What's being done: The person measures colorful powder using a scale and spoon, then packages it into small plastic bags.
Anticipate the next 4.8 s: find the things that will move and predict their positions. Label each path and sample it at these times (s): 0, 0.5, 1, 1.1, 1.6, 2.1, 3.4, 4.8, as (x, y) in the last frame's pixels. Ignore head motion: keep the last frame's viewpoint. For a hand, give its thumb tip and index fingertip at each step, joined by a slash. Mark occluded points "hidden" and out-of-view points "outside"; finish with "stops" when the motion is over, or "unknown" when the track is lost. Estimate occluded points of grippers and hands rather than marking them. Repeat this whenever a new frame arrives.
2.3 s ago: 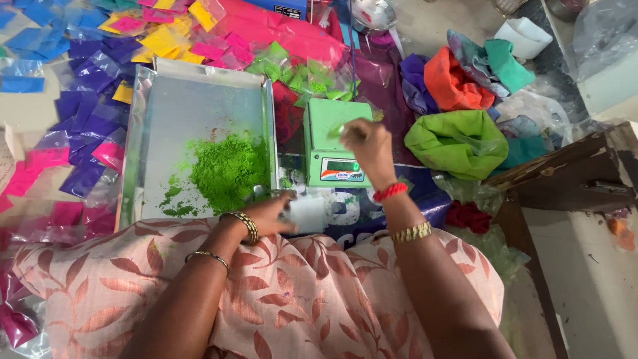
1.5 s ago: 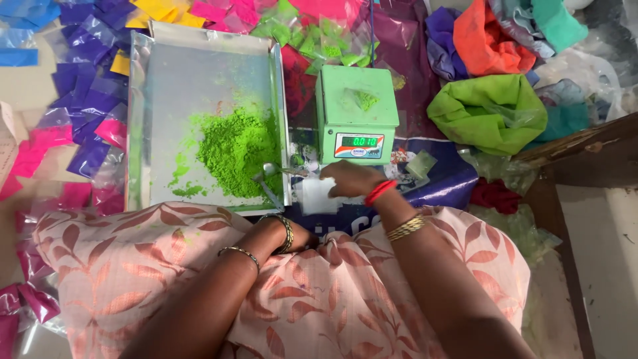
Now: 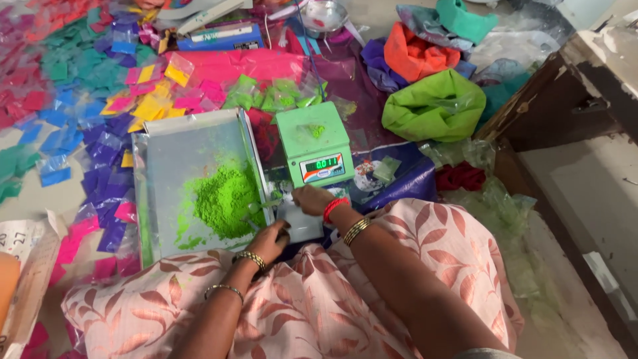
small clear plastic pouch: hidden (283, 201) (279, 203) (280, 204) (282, 206) (277, 213) (278, 204) (276, 203)
left hand: (288, 236)/(288, 227) (282, 213)/(268, 197) (298, 222)/(277, 197) (293, 219)/(279, 203) (288, 211)/(287, 209) (278, 209)/(279, 211) (278, 212)/(270, 215) (291, 209)/(271, 190)
right hand: (302, 204)/(298, 202) (292, 197)/(290, 190) (282, 204)/(291, 197) (282, 206)/(291, 200) (280, 202)/(286, 199) (306, 199)/(307, 193) (292, 202)/(290, 197) (274, 203)/(283, 208)

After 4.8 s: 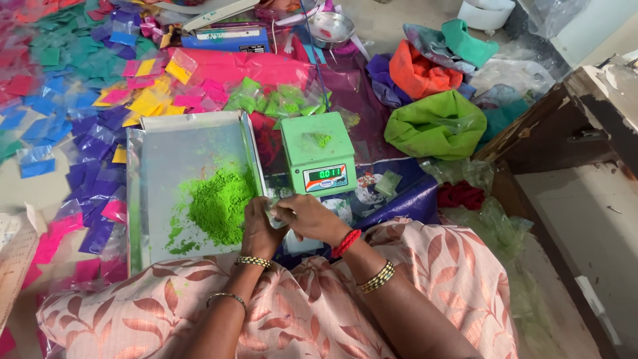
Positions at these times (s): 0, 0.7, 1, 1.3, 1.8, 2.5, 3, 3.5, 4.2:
metal spoon: hidden hidden hidden hidden hidden (305, 172) (343, 149) (340, 152) (330, 156)
small clear plastic pouch: (274, 214) (272, 211) (271, 212) (268, 205) (210, 185) (213, 186) (220, 187) stops
left hand: (288, 222)/(269, 201) (285, 219)/(268, 196) (280, 218)/(268, 195) (281, 213)/(263, 195) (228, 177)/(202, 175) (233, 178)/(210, 178) (239, 183)/(217, 179) (241, 185)/(221, 180) (243, 185)/(222, 180)
right hand: (273, 215)/(281, 221) (274, 210)/(271, 218) (272, 214)/(268, 201) (271, 204)/(264, 195) (269, 214)/(271, 199) (329, 178)/(324, 170) (355, 157)/(352, 152) (353, 158)/(353, 153) (348, 161)/(345, 158)

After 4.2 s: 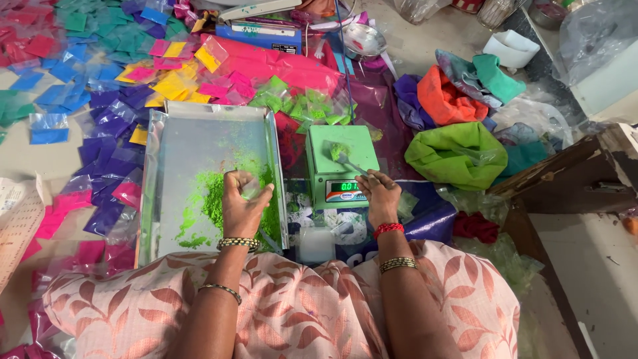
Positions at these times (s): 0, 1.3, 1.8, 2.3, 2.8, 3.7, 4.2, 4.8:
metal spoon: (355, 168) (297, 199) (283, 207) (276, 206) (275, 208) (290, 181) (286, 186) (291, 189)
small clear plastic pouch: (250, 186) (231, 183) (230, 183) (232, 184) (233, 187) (248, 195) (249, 195) (242, 188)
left hand: (271, 186)/(251, 177) (253, 180)/(228, 172) (253, 180)/(226, 170) (254, 181)/(227, 172) (254, 185)/(228, 176) (258, 205)/(238, 189) (258, 205)/(240, 185) (251, 200)/(229, 180)
right hand: (372, 174)/(368, 171) (313, 203)/(308, 199) (297, 203)/(292, 200) (293, 203)/(285, 200) (294, 206)/(287, 202) (316, 177)/(307, 174) (309, 182)/(299, 180) (309, 185)/(300, 183)

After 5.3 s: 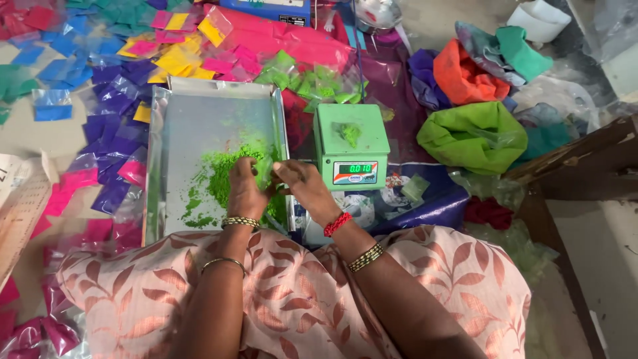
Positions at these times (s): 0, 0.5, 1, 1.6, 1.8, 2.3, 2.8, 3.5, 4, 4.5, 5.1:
small clear plastic pouch: (264, 174) (280, 178) (281, 186) (273, 175) (273, 176) (275, 174) (272, 176) (277, 175) (277, 173) (278, 177) (276, 180)
left hand: (277, 184)/(254, 162) (298, 198)/(263, 151) (281, 180)/(282, 182) (275, 182)/(271, 179) (278, 179)/(268, 182) (280, 180)/(273, 183) (283, 183)/(270, 190) (277, 185)/(283, 188) (278, 184)/(283, 184) (278, 187)/(282, 191) (279, 192)/(280, 188)
right hand: (277, 166)/(274, 170) (295, 178)/(291, 172) (281, 184)/(285, 175) (281, 190)/(281, 177) (282, 190)/(283, 174) (284, 190)/(281, 181) (275, 199)/(274, 195) (286, 188)/(279, 187) (281, 196)/(275, 191) (283, 193)/(273, 193) (284, 200)/(273, 177)

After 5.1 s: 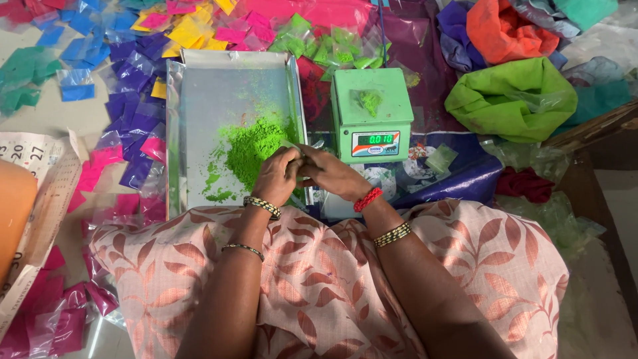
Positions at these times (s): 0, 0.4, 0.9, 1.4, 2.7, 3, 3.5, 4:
small clear plastic pouch: (293, 150) (299, 160) (297, 156) (302, 158) (310, 161) (316, 166) (318, 160) (259, 121)
left hand: (297, 162)/(298, 158) (300, 163)/(295, 160) (298, 158)/(290, 143) (294, 165)/(290, 152) (328, 195)/(309, 131) (330, 184)/(312, 129) (327, 180)/(311, 136) (281, 132)/(261, 99)
right hand: (300, 170)/(290, 147) (304, 167)/(293, 156) (306, 158)/(306, 155) (304, 162)/(307, 151) (316, 160)/(309, 152) (316, 159)/(316, 148) (320, 149)/(324, 140) (318, 156)/(319, 147)

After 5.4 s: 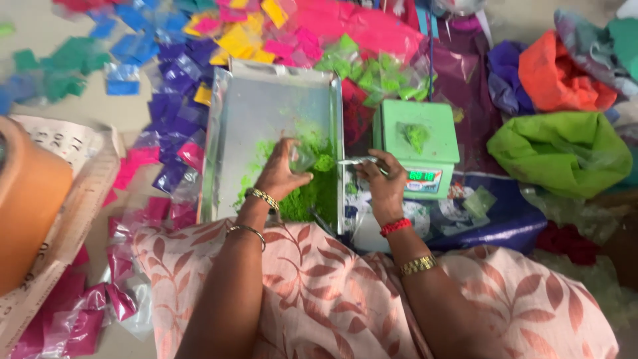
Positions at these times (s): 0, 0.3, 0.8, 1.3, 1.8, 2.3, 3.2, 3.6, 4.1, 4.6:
metal spoon: (349, 162) (360, 153) (336, 161) (336, 157) (335, 156) (335, 154) (361, 161) (449, 161) (451, 151) (434, 149)
right hand: (366, 163)/(368, 152) (381, 153)/(384, 145) (348, 163)/(347, 152) (353, 160)/(350, 148) (353, 158)/(352, 147) (355, 157)/(353, 147) (382, 175)/(380, 164) (472, 175)/(472, 165) (465, 164)/(462, 157) (455, 162)/(452, 157)

